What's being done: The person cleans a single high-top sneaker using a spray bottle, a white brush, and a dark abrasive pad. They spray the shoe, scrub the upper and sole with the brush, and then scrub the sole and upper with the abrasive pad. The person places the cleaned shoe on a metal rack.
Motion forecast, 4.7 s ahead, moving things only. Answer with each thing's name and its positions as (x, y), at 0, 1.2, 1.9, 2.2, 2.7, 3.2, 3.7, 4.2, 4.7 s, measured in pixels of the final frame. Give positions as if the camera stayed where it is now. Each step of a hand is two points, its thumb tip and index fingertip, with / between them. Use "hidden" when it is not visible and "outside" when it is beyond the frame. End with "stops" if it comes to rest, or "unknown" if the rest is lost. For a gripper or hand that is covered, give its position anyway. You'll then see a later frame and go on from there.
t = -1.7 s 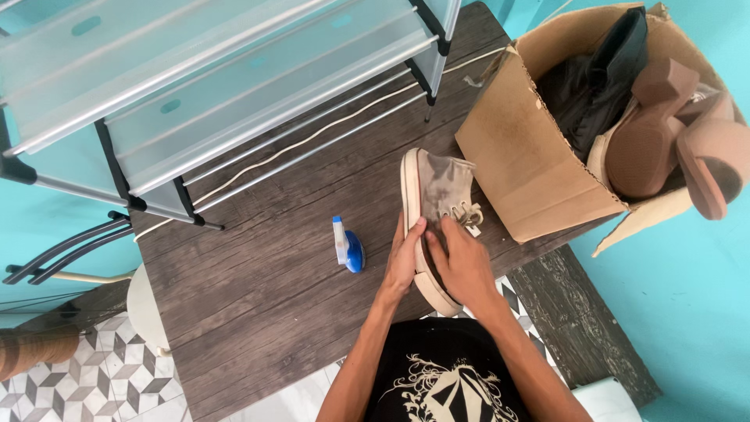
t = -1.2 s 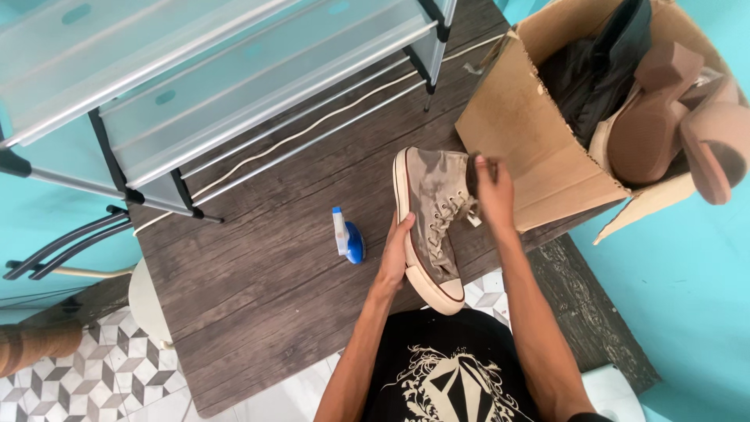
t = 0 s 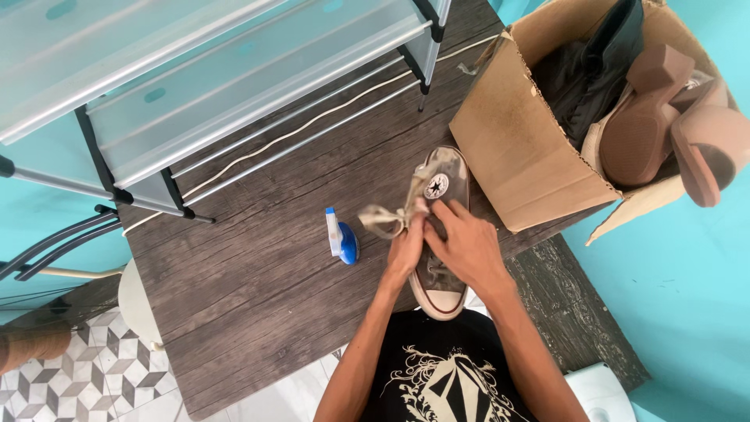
gray high-top sneaker: (438, 231) (425, 225) (425, 222) (439, 231) (431, 243) (444, 256) (437, 249) (441, 234) (433, 232)
dark abrasive pad: (437, 224) (451, 249) (450, 241) (451, 236) (454, 188) (458, 176) (462, 218) (489, 177) (480, 191)
left hand: (417, 207)/(421, 206) (396, 194)/(400, 194) (395, 185)/(405, 184) (417, 189)/(418, 193) (415, 195)/(423, 202) (429, 212)/(433, 215) (427, 214)/(429, 216) (445, 221)/(442, 186) (428, 226)/(428, 194)
right hand: (427, 228)/(436, 207) (443, 247)/(450, 237) (439, 234)/(452, 230) (438, 237)/(447, 232) (441, 178)/(452, 176) (452, 166)/(459, 161) (460, 213)/(469, 214) (473, 170)/(472, 166) (468, 181)/(469, 177)

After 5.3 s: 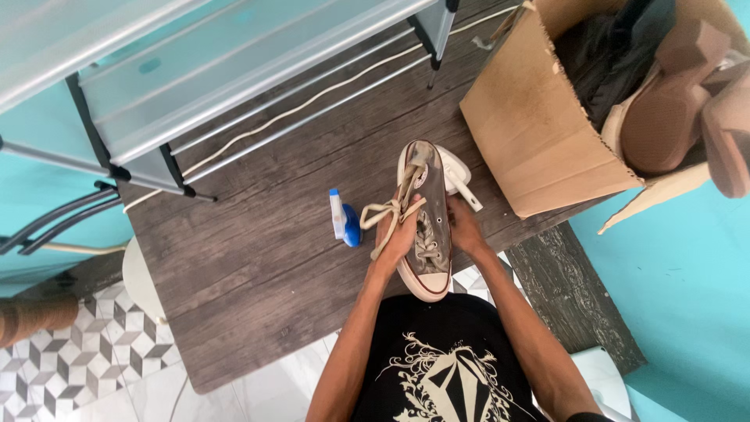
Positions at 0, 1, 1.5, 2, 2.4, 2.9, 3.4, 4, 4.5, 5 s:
gray high-top sneaker: (424, 220) (431, 233) (414, 219) (440, 237) (425, 233) (427, 223) (427, 227) (426, 239) stops
left hand: (418, 197)/(412, 185) (424, 223)/(419, 186) (424, 190)/(413, 184) (418, 228)/(421, 213) (425, 223)/(417, 226) (427, 219)/(433, 213) (420, 226)/(418, 222) (427, 232)/(431, 222) (430, 234)/(433, 232) (427, 236)/(429, 231)
right hand: (438, 218)/(440, 200) (453, 184)/(443, 185) (438, 197)/(437, 206) (440, 198)/(440, 197) (432, 196)/(428, 185) (453, 224)/(463, 211) (458, 224)/(462, 210) (448, 233)/(450, 209) (458, 235)/(454, 210) (459, 229)/(461, 219)

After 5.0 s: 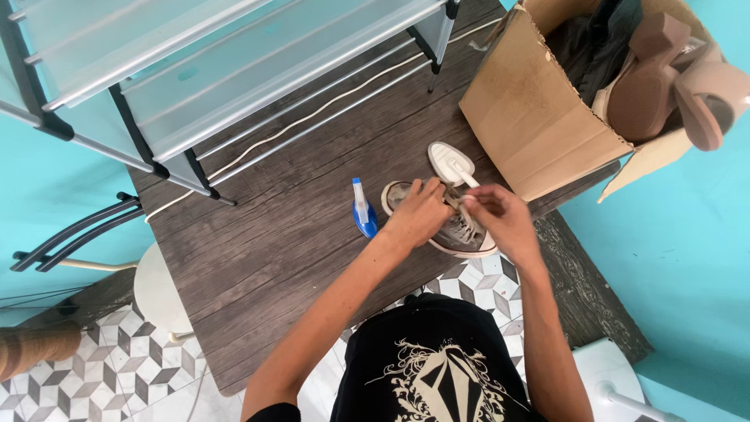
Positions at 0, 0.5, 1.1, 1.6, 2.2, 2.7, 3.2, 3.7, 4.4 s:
gray high-top sneaker: (439, 219) (441, 224) (433, 237) (457, 254) (429, 223) (390, 185) (322, 38) outside outside
left hand: (436, 218)/(437, 213) (446, 224)/(446, 225) (442, 237)/(439, 236) (450, 246)/(452, 241) (449, 242)/(451, 221) (426, 185)/(438, 156) (347, 123)/outside outside outside
right hand: (465, 205)/(467, 197) (462, 219)/(456, 207) (457, 251)/(454, 218) (468, 276)/(500, 258) (454, 260)/(434, 251) (433, 219)/(405, 211) (416, 110)/(376, 94) outside outside

